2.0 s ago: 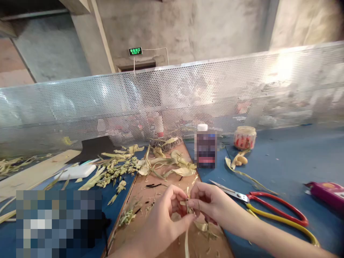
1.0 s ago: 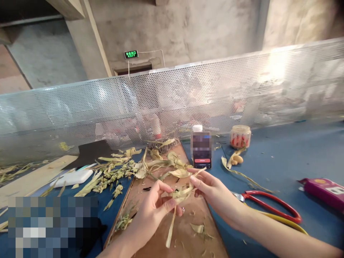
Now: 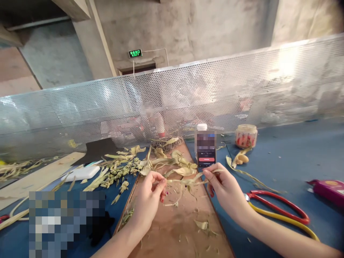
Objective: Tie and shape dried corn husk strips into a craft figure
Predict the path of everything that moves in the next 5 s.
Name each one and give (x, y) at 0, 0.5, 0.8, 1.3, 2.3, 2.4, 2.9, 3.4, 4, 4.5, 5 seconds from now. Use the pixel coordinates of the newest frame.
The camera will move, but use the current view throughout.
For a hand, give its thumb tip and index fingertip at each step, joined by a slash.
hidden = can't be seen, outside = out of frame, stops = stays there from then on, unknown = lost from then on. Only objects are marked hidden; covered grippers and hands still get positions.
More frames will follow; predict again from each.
knotted corn husk figure: (184, 183) (184, 175) (185, 173) (188, 191) (189, 197) (189, 195) (185, 190) (181, 187) (183, 189) (179, 190) (180, 192)
left hand: (166, 179)/(163, 184) (155, 172)/(152, 168) (150, 169)/(146, 165) (174, 185)/(177, 180) (188, 207)/(186, 209) (182, 198)/(181, 205) (178, 191)/(174, 201) (176, 189)/(172, 196) (179, 190)/(175, 199) (176, 190)/(175, 198) (184, 205)/(176, 203)
right hand: (206, 169)/(207, 177) (209, 165)/(211, 172) (210, 165)/(212, 173) (205, 171)/(208, 178) (204, 178)/(204, 181) (204, 179)/(204, 182) (203, 176)/(202, 179) (202, 174)/(209, 154) (194, 197)/(187, 197) (196, 198)/(179, 194) (194, 207)/(182, 180)

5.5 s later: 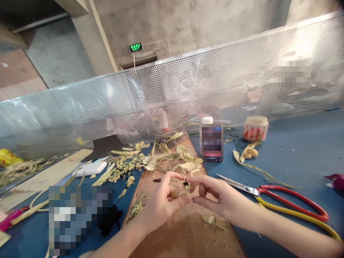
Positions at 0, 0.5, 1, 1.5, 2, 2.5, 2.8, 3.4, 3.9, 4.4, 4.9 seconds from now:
left hand: (190, 197)/(184, 182) (191, 199)/(191, 187) (192, 199)/(191, 199) (189, 194)/(192, 183) (183, 187)/(186, 186) (184, 186)/(187, 186) (190, 195)/(186, 190) (189, 200)/(188, 190) (186, 199)/(189, 194) (184, 196)/(187, 193) (184, 195)/(188, 186)
right hand: (195, 198)/(186, 183) (200, 198)/(188, 190) (198, 198)/(190, 193) (200, 199)/(185, 183) (199, 196)/(185, 177) (206, 199)/(185, 175) (203, 202)/(183, 179) (205, 201)/(184, 177) (196, 200)/(182, 180) (199, 203)/(183, 171) (198, 206)/(184, 169)

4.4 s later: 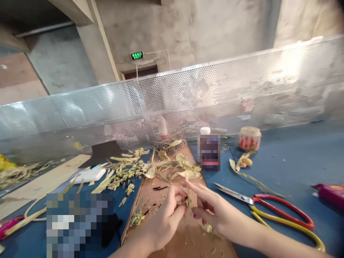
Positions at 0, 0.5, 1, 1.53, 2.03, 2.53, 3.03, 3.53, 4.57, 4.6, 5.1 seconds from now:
knotted corn husk figure: (187, 201) (187, 202) (181, 192) (180, 196) (181, 194) (181, 195) (180, 197) (180, 195) (177, 198) (177, 198) (180, 206)
left hand: (185, 206)/(187, 202) (185, 204)/(188, 196) (178, 199)/(179, 189) (179, 195)/(178, 185) (178, 194)/(176, 184) (181, 199)/(180, 188) (178, 196)/(178, 187) unknown
right hand: (199, 212)/(184, 181) (198, 216)/(185, 178) (185, 200)/(182, 187) (185, 205)/(180, 190) (185, 208)/(179, 192) (188, 205)/(182, 192) (189, 201)/(185, 187) (183, 207)/(181, 196) (180, 213)/(177, 202) stops

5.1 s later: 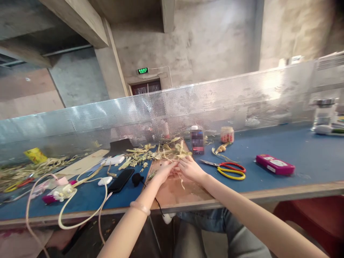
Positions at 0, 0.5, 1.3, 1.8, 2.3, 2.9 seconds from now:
knotted corn husk figure: (177, 166) (181, 159) (181, 153) (176, 151) (176, 150) (181, 151)
left hand: (177, 161)/(179, 160) (180, 151)/(182, 150) (179, 148)/(180, 146) unknown
right hand: (178, 170)/(176, 165) (181, 162)/(180, 157) (183, 154)/(183, 149) (176, 153)/(176, 149) (183, 151)/(183, 147) (183, 152)/(182, 147)

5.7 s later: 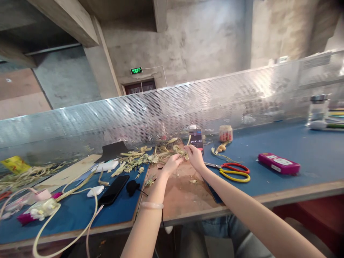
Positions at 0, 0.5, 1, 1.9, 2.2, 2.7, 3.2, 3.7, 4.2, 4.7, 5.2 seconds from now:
left hand: (185, 158)/(186, 156) (184, 155)/(184, 152) (182, 154)/(182, 151) (179, 153)/(178, 151) unknown

